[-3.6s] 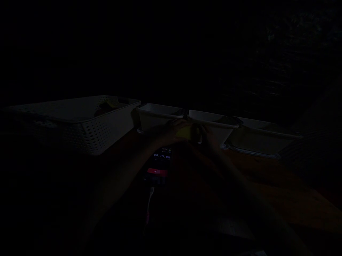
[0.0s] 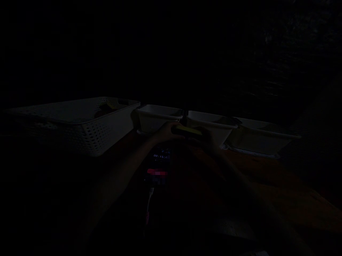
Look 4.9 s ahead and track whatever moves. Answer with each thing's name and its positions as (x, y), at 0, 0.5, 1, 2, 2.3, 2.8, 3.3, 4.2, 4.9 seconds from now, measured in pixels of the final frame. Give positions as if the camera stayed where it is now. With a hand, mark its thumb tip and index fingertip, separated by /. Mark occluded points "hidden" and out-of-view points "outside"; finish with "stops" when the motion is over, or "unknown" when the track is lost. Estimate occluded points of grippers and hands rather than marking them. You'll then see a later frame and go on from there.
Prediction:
left hand: (184, 138)/(184, 129) (185, 138)/(183, 129) (184, 139)/(183, 131) (185, 141)/(184, 132) (185, 140)/(183, 132) (183, 141)/(184, 132) (184, 133)/(183, 122) (186, 136)/(185, 126) (186, 138)/(185, 126)

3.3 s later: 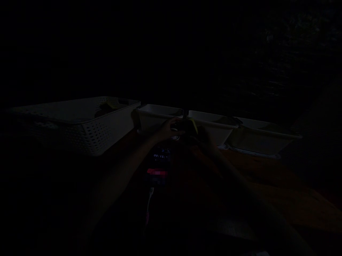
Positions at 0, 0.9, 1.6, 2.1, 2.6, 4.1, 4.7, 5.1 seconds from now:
yellow sponge with dark scouring pad: (188, 129) (188, 130) (189, 132) (193, 131) (194, 132) (196, 130) (194, 128) (190, 131)
left hand: (184, 133)/(183, 122) (186, 136)/(185, 125) (186, 138)/(185, 126) (186, 140)/(187, 133) (186, 142)/(187, 135) (187, 141)/(187, 133) (184, 138)/(185, 129) (183, 137)/(185, 127)
right hand: (191, 137)/(192, 130) (189, 139)/(189, 134) (192, 134)/(194, 128) (196, 130)/(197, 124) (196, 131)/(195, 126) (197, 131)/(197, 128) (198, 128)/(199, 122) (192, 135)/(195, 128)

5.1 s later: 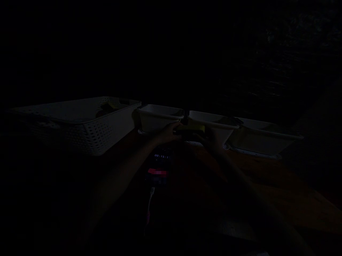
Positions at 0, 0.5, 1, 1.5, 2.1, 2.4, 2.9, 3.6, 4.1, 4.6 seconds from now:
left hand: (184, 137)/(185, 128) (186, 136)/(186, 128) (187, 137)/(185, 130) (187, 135)/(185, 127) (185, 132)/(182, 120) (186, 133)/(184, 122) (186, 134)/(185, 125) (185, 133)/(183, 121) (184, 138)/(188, 129) (185, 126)/(186, 121)

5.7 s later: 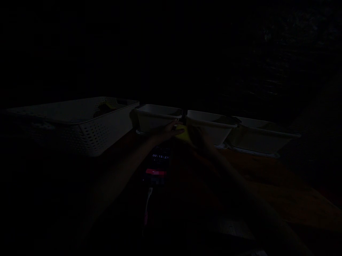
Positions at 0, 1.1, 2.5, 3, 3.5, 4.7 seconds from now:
right hand: (185, 143)/(187, 127) (191, 134)/(194, 132) (192, 134)/(195, 127) (191, 133)/(195, 128) (196, 129)/(196, 127) (194, 129)/(194, 128)

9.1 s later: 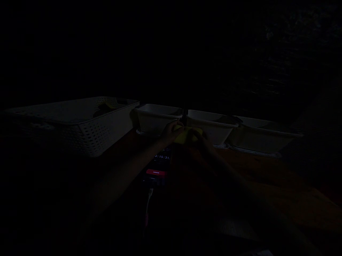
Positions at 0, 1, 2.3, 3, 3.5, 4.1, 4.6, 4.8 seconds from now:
yellow sponge with dark scouring pad: (188, 134) (186, 139) (184, 130) (184, 129) (184, 128) (185, 129) (187, 131) (187, 131)
left hand: (185, 128)/(183, 128) (183, 136)/(188, 130) (179, 130)/(181, 123) (179, 129)/(181, 122) (179, 127)/(181, 120) (179, 128)/(183, 122) stops

